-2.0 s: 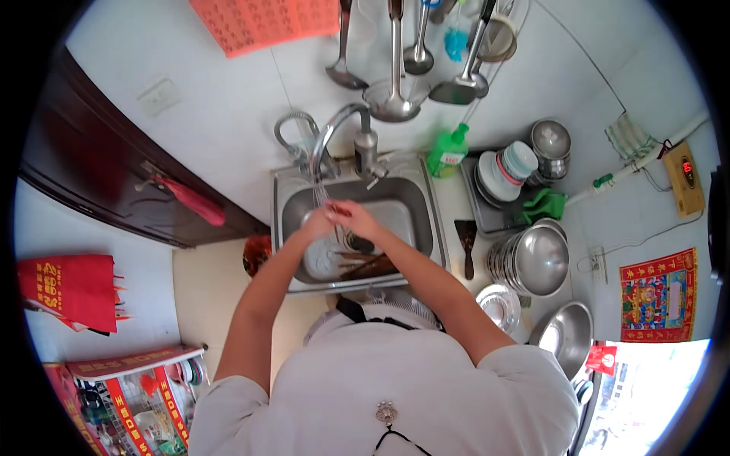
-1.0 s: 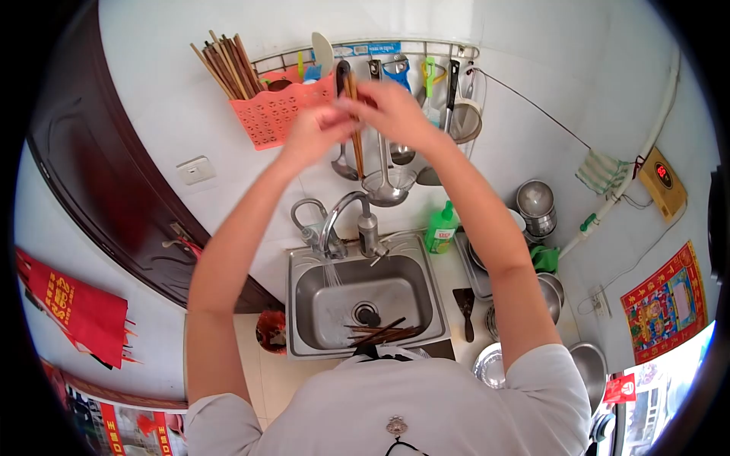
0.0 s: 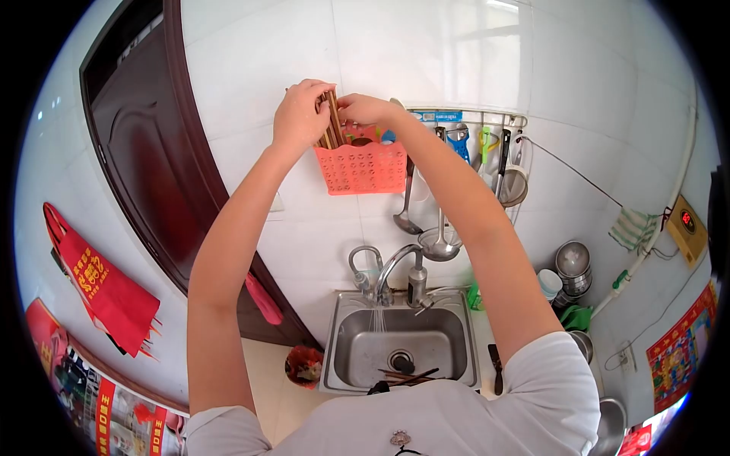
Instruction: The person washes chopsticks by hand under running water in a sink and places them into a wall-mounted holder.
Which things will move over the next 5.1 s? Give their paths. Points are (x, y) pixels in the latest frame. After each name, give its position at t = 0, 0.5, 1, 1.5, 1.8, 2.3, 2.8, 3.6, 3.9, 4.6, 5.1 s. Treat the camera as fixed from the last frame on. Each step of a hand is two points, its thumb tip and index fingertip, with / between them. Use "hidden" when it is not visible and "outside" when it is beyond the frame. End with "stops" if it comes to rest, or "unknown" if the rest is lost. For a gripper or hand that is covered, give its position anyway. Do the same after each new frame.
pair of black and brown chopsticks: hidden hidden hidden (405, 373) (402, 376) (401, 376) (388, 357) (384, 329) (367, 319) (367, 317) (367, 323)
left hand: (322, 103)/(331, 86) (340, 184)/(352, 155) (358, 305)/(366, 290) (383, 380)/(384, 377) (388, 384)/(394, 382) (389, 386)/(388, 385) (375, 356)/(376, 356) (373, 314)/(375, 311) (375, 317)/(377, 314) (361, 306)/(375, 306) (359, 304)/(368, 302)
right hand: (338, 116)/(334, 119) (355, 153)/(350, 131) (398, 307)/(394, 295) (411, 378)/(408, 375) (409, 378)/(404, 374) (405, 382)/(408, 380) (391, 358)/(394, 358) (406, 340)/(401, 350) (394, 334)/(389, 339) (365, 319)/(367, 311) (403, 321)/(405, 318)

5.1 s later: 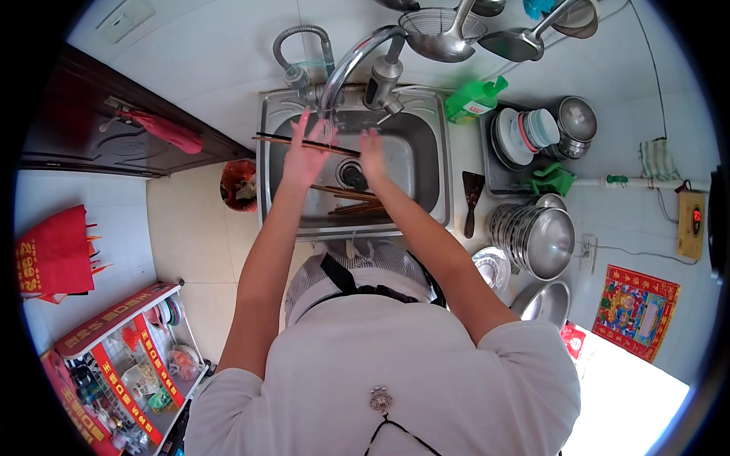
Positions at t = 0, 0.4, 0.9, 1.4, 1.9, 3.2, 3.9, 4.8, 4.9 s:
pair of black and brown chopsticks: (309, 145) (279, 136) (272, 153) (295, 148) (316, 134) (337, 130) (337, 146) (320, 136) (313, 133)
left hand: (294, 123)/(308, 113) (298, 122)/(310, 113) (297, 126)/(313, 122) (285, 138)/(290, 127) (317, 130)/(314, 115) (327, 128)/(336, 129) (311, 129)/(320, 131) (297, 118)/(301, 112) (293, 116)/(296, 110)
right hand: (362, 137)/(363, 130) (332, 136)/(323, 147) (323, 125)/(318, 132) (342, 128)/(336, 133) (359, 132)/(356, 132) (358, 152)/(365, 150) (361, 172)/(365, 167) (355, 166)/(350, 173) (349, 162)/(343, 169)

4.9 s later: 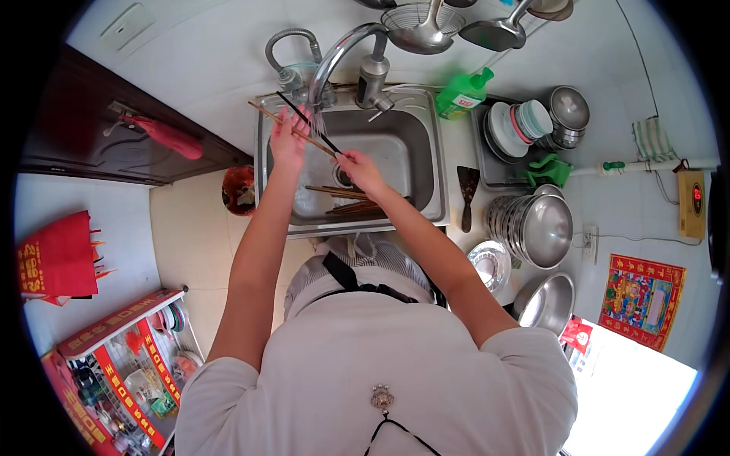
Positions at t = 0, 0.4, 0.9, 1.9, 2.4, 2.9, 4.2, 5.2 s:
pair of black and brown chopsticks: (306, 130) (291, 114) (286, 115) (305, 141) (338, 158) (348, 165) (337, 147) (315, 150)
left hand: (286, 115)/(289, 109) (305, 129)/(319, 126) (303, 122)/(315, 119) (275, 116)/(285, 111) (308, 125)/(321, 122) (305, 125)/(315, 123) (329, 128)/(336, 121) (330, 127)/(336, 119)
right hand: (340, 156)/(335, 163) (314, 135)/(313, 140) (311, 136)/(310, 146) (343, 163)/(338, 174) (376, 182)/(369, 195) (388, 191)/(380, 199) (352, 126)/(353, 122) (320, 152)/(320, 145)

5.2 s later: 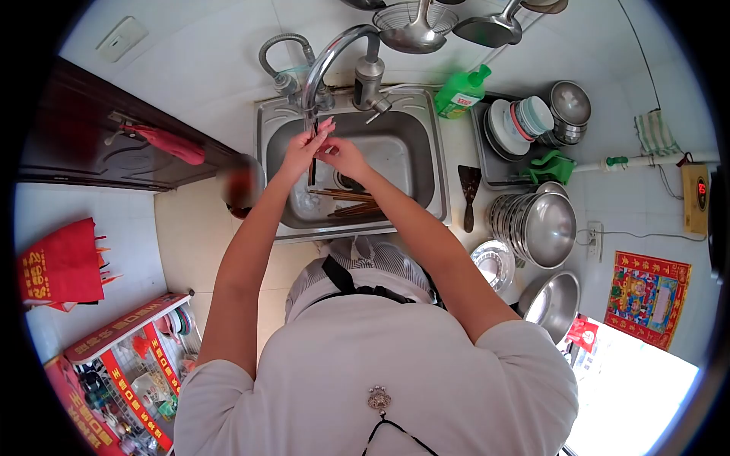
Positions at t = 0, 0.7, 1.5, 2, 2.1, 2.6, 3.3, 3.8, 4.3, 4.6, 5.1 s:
pair of black and brown chopsticks: (313, 154) (321, 147) (318, 147) (352, 164) (364, 165) (412, 133) outside hidden hidden hidden hidden
left hand: (325, 131)/(332, 122) (323, 134)/(327, 124) (322, 131)/(331, 126) (363, 157)/(365, 151) (373, 155)/(378, 150) (399, 120)/(405, 116) outside unknown
right hand: (317, 156)/(318, 149) (325, 151)/(327, 146) (312, 149)/(315, 143) (348, 169)/(348, 158) (359, 165)/(358, 157) (408, 130)/(413, 129) outside unknown

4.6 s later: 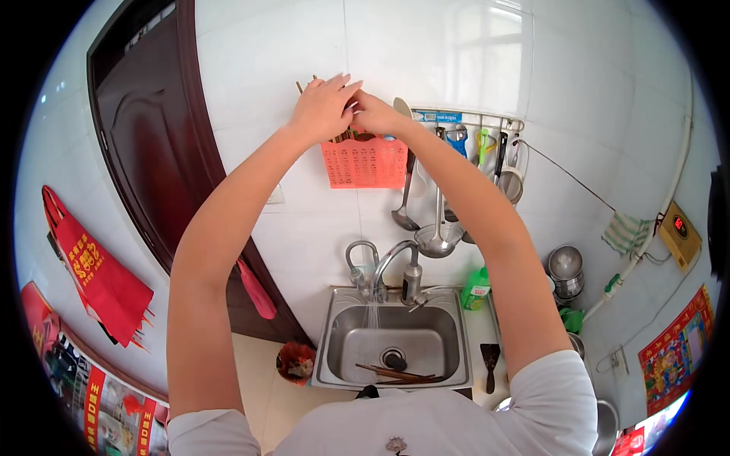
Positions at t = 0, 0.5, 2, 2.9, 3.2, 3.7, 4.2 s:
bunch of brown wooden chopsticks: hidden hidden (393, 371) (402, 375) (399, 366) (370, 319) (377, 324)
left hand: (344, 110)/(358, 83) (347, 223)/(365, 185) (372, 377)/(375, 367) (381, 379)/(381, 374) (379, 376)/(376, 374) (366, 323)/(367, 321) (372, 310)/(375, 308)
right hand: (351, 115)/(350, 94) (361, 210)/(361, 174) (402, 376)/(400, 369) (397, 381)/(397, 379) (395, 366)/(396, 365) (383, 330)/(378, 338) (385, 339)/(381, 337)

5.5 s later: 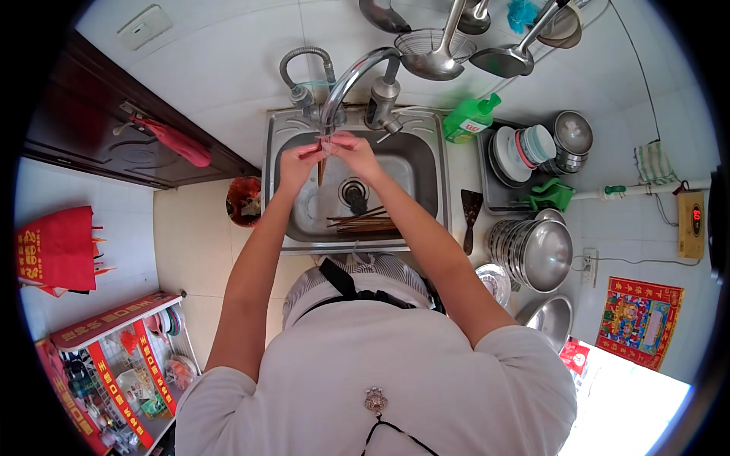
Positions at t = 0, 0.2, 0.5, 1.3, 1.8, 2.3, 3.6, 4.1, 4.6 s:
bunch of brown wooden chopsticks: (322, 162) (334, 147) (329, 142) (330, 162) (329, 164) (332, 164) (313, 153) (334, 157) (321, 161)
left hand: (322, 153)/(321, 146) (314, 152)/(314, 145) (313, 151)/(312, 144) (333, 153)/(332, 146) (330, 152)/(331, 145) (333, 151)/(333, 143) (315, 142)/(317, 139) (323, 140)/(341, 136) (313, 142)/(328, 139)
right hand: (331, 143)/(326, 137) (365, 125)/(361, 127) (374, 153)/(368, 154) (337, 165)/(337, 155) (332, 160)/(334, 156) (335, 159)/(335, 156) (340, 163)/(338, 170) (332, 140)/(333, 132) (322, 166)/(324, 152)

